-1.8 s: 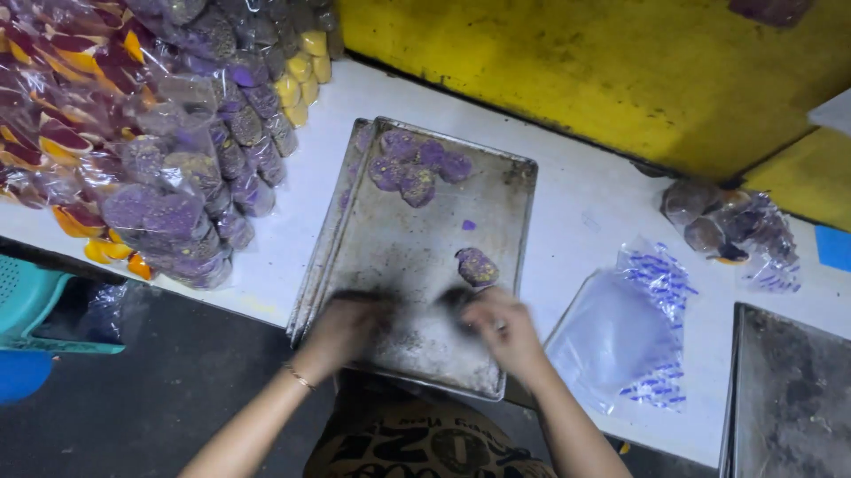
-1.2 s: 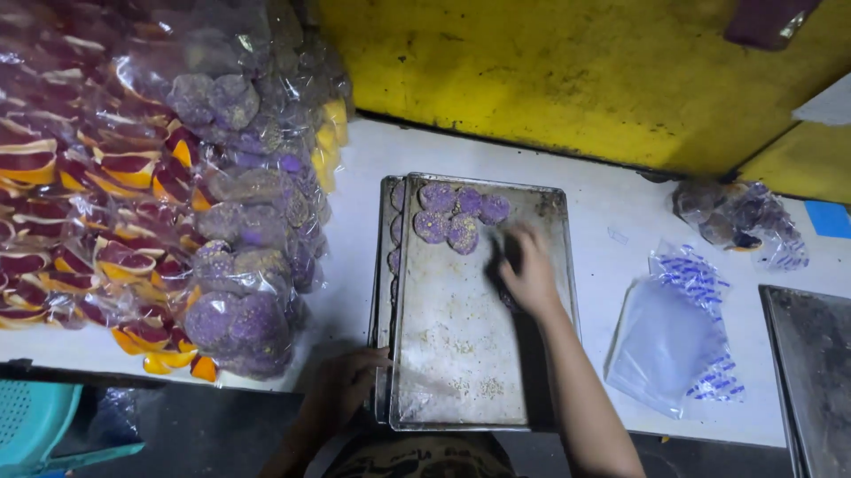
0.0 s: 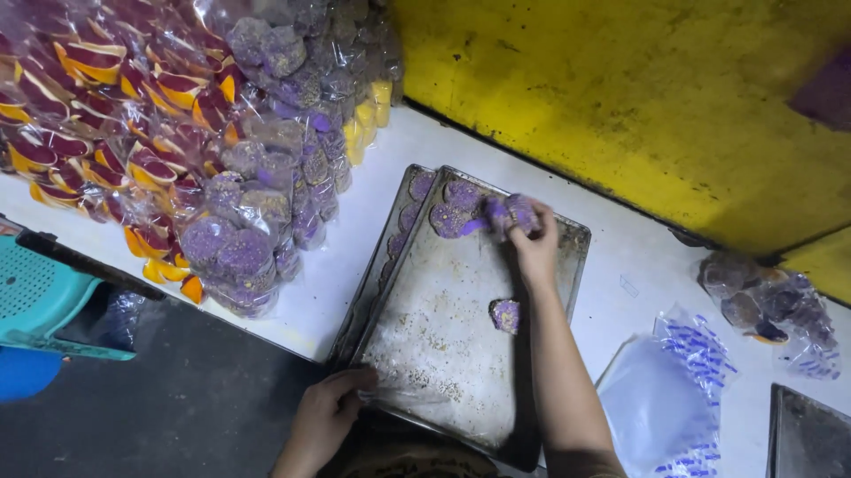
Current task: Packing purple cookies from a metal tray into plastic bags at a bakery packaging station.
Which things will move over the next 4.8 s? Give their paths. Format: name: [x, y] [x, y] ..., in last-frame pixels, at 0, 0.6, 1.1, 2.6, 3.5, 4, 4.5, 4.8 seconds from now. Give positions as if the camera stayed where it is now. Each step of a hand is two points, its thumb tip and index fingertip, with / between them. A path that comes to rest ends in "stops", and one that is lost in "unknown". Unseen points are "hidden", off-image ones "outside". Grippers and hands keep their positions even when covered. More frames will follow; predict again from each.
worn metal baking tray: [463, 312] [463, 312] [463, 312] [463, 312] [481, 319] [490, 322] outside outside
clear plastic bag: [402, 396] [369, 373] [407, 396] [430, 314] [245, 50] hidden hidden hidden
clear plastic bag: hidden hidden hidden hidden hidden hidden [654, 436] [629, 411]
stack of purple cookies: [513, 215] [518, 230] [514, 300] [433, 304] [248, 57] hidden hidden hidden
left hand: [347, 398]/[378, 377] [342, 360]/[371, 349] [415, 334]/[437, 330] [426, 327]/[436, 275] [235, 45]/[228, 48] [400, 189]/[420, 195] [648, 446]/[647, 442] [627, 427]/[615, 428]
right hand: [510, 228]/[523, 204] [507, 254]/[516, 212] [500, 324]/[521, 282] [442, 330]/[419, 308] unknown

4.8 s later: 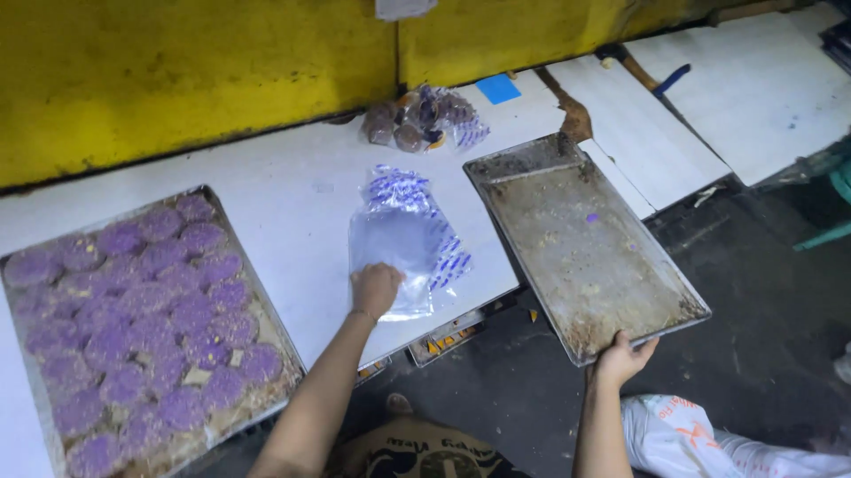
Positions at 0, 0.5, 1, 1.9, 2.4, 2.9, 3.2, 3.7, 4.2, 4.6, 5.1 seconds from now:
worn metal baking tray: [588, 255] [537, 233] stops
clear plastic bag: [394, 263] [392, 334] outside outside outside [209, 450] [183, 465] outside outside [86, 465] outside
stack of purple cookies: hidden hidden outside outside [245, 341] [181, 380] [157, 406] [51, 463] outside outside outside
left hand: [400, 275]/[398, 283] [378, 328]/[372, 322] outside outside outside [176, 462]/[190, 437] [170, 453]/[180, 443] outside outside outside/[41, 476] outside
right hand: [616, 322]/[656, 329] [386, 324]/[381, 303] outside outside/[21, 434] [266, 354]/[242, 331] [211, 394]/[180, 376] [203, 414]/[155, 402] [82, 472]/[76, 430] outside [163, 442]/[156, 427] [132, 476]/[149, 474]

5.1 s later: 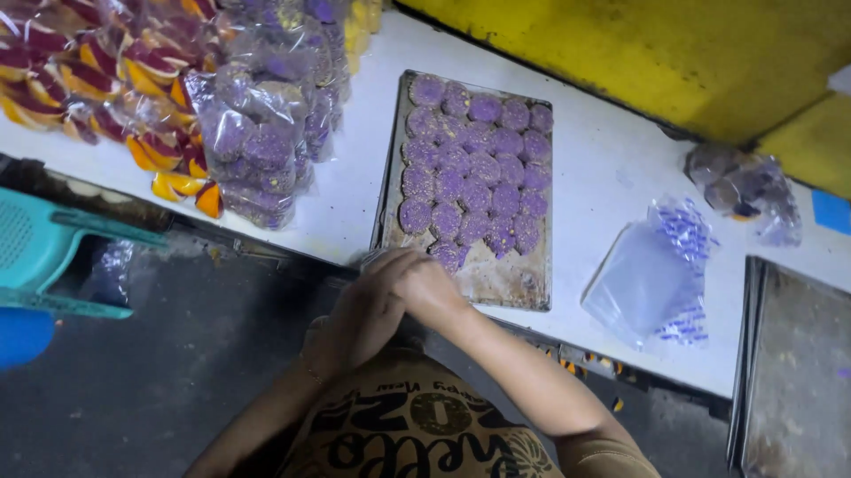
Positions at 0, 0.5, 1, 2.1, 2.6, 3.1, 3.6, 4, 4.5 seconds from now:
clear plastic bag: [379, 266] [390, 276] [408, 264] [392, 245] [386, 208] [338, 100] [226, 16] stops
clear plastic bag: hidden hidden hidden hidden hidden hidden hidden [644, 283] [636, 313]
stack of purple cookies: [392, 271] [397, 279] [409, 266] [388, 252] [375, 219] [308, 101] hidden hidden hidden
stack of purple cookies: [418, 199] [418, 199] [416, 157] [379, 221] [352, 197] [297, 70] hidden hidden hidden
left hand: [390, 297]/[420, 250] [369, 296]/[384, 247] [383, 273]/[411, 225] [369, 234]/[391, 199] [321, 183]/[346, 194] [263, 51]/[295, 62] outside [619, 306]/[616, 305] [674, 284]/[654, 291]
right hand: [392, 283]/[398, 291] [438, 276]/[435, 265] [389, 208]/[401, 163] [396, 251]/[378, 215] [365, 210]/[378, 174] [379, 126]/[382, 83] [466, 251]/[469, 240] [518, 319]/[513, 307] [663, 289]/[674, 268]

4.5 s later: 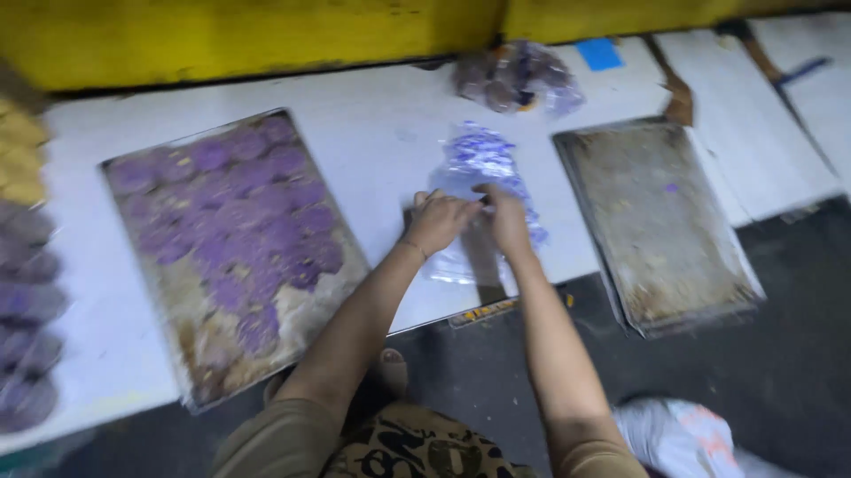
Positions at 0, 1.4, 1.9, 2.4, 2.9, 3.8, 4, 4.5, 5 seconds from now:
clear plastic bag: [468, 246] [186, 417] [205, 412] [292, 394] [322, 393] [229, 404] [233, 371] [235, 359] [239, 320]
stack of purple cookies: [246, 289] [236, 274] [259, 269] [279, 300] [294, 293] [256, 328] [242, 318] [252, 344] [251, 319]
left hand: [477, 202]/[474, 215] [111, 418]/[142, 404] [141, 408]/[166, 401] [236, 411]/[254, 390] [280, 419]/[290, 400] [163, 421]/[196, 398] [199, 393]/[209, 373] [188, 346]/[219, 300] [200, 352]/[212, 289]
right hand: [477, 210]/[473, 187] [206, 305]/[223, 265] [231, 280]/[245, 245] [277, 325]/[270, 284] [324, 249]/[307, 221] [238, 366]/[214, 329] [216, 357]/[209, 299] [268, 331]/[268, 339] [204, 188]/[189, 202]

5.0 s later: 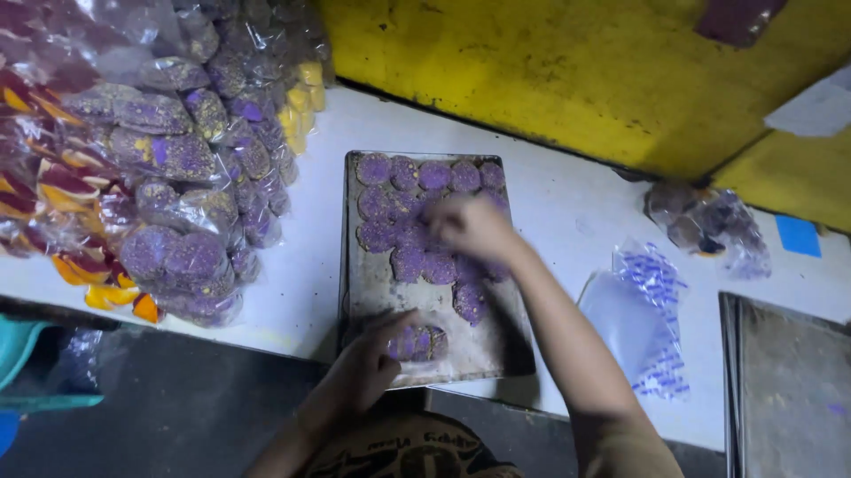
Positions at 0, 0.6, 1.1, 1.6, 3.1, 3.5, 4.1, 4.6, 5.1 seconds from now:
clear plastic bag: [415, 345] [426, 347] [423, 323] [399, 269] [359, 73] stops
clear plastic bag: hidden hidden hidden hidden [603, 347] [591, 347] [385, 349] [361, 349] [388, 389]
stack of purple cookies: [415, 345] [422, 347] [425, 326] hidden hidden hidden [357, 81] stops
stack of purple cookies: [449, 175] [471, 218] [441, 263] [400, 259] hidden hidden [359, 57] stops
stack of purple cookies: hidden hidden hidden hidden [412, 181] [412, 181] [394, 154] [415, 217] [432, 184]
left hand: [387, 363]/[418, 314] [402, 384]/[418, 323] [402, 345]/[408, 295] [384, 286]/[411, 261] [600, 362]/[595, 364] [596, 341]/[594, 328] [342, 354]/[353, 332] [321, 332]/[342, 323] [343, 381]/[360, 365]
right hand: [449, 227]/[432, 233] [469, 208]/[488, 232] [454, 273]/[447, 232] [415, 292]/[399, 279] [625, 384]/[630, 359] [596, 293]/[584, 294] [384, 170]/[401, 144] [386, 339]/[379, 316] [422, 192]/[433, 168]

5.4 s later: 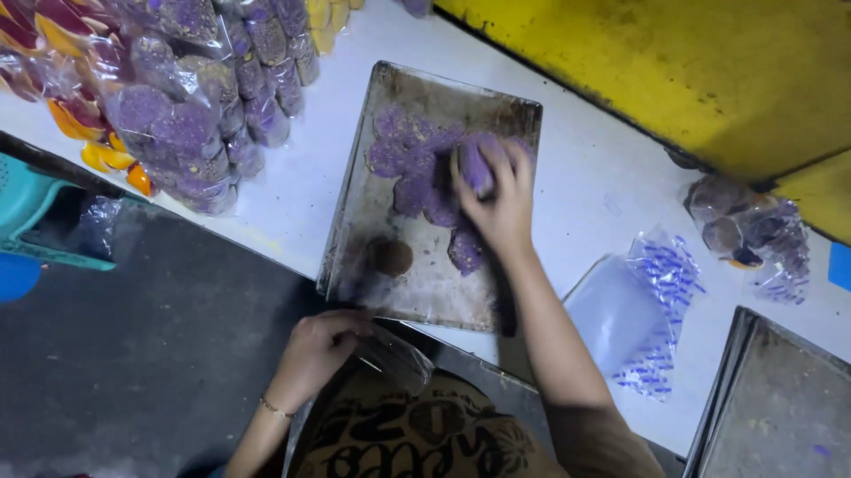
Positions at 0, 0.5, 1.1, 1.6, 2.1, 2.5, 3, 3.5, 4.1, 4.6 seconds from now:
metal baking tray of purple cookies: [436, 197] [436, 197] [436, 197] [436, 197] [436, 197] [436, 197] [436, 197] [436, 197] [436, 204] [485, 249]
clear plastic bag: [396, 356] [410, 356] [378, 288] [359, 246] [378, 240] [378, 242] [394, 219] outside outside outside
clear plastic bag: hidden hidden hidden hidden hidden hidden hidden [610, 309] [610, 309] [614, 334]
stack of purple cookies: [476, 165] [443, 243] [382, 273] [365, 253] [384, 244] [390, 236] [397, 228] hidden hidden hidden
stack of purple cookies: hidden [389, 141] [389, 141] [389, 141] [390, 132] [378, 225] [392, 209] outside outside outside
left hand: [350, 337]/[370, 334] [366, 357]/[385, 345] [378, 278]/[391, 253] [363, 237]/[377, 204] [347, 255]/[391, 210] [364, 237]/[389, 192] [366, 190]/[389, 173] outside [348, 124]/[341, 114] [598, 348]/[597, 334]
right hand: [459, 180]/[485, 144] [428, 277]/[453, 223] [390, 297]/[364, 269] [359, 237]/[361, 252] [373, 129]/[382, 91] [378, 252]/[367, 204] [432, 211]/[415, 197] [536, 255]/[529, 252] [514, 284]/[520, 272] [587, 383]/[579, 368]

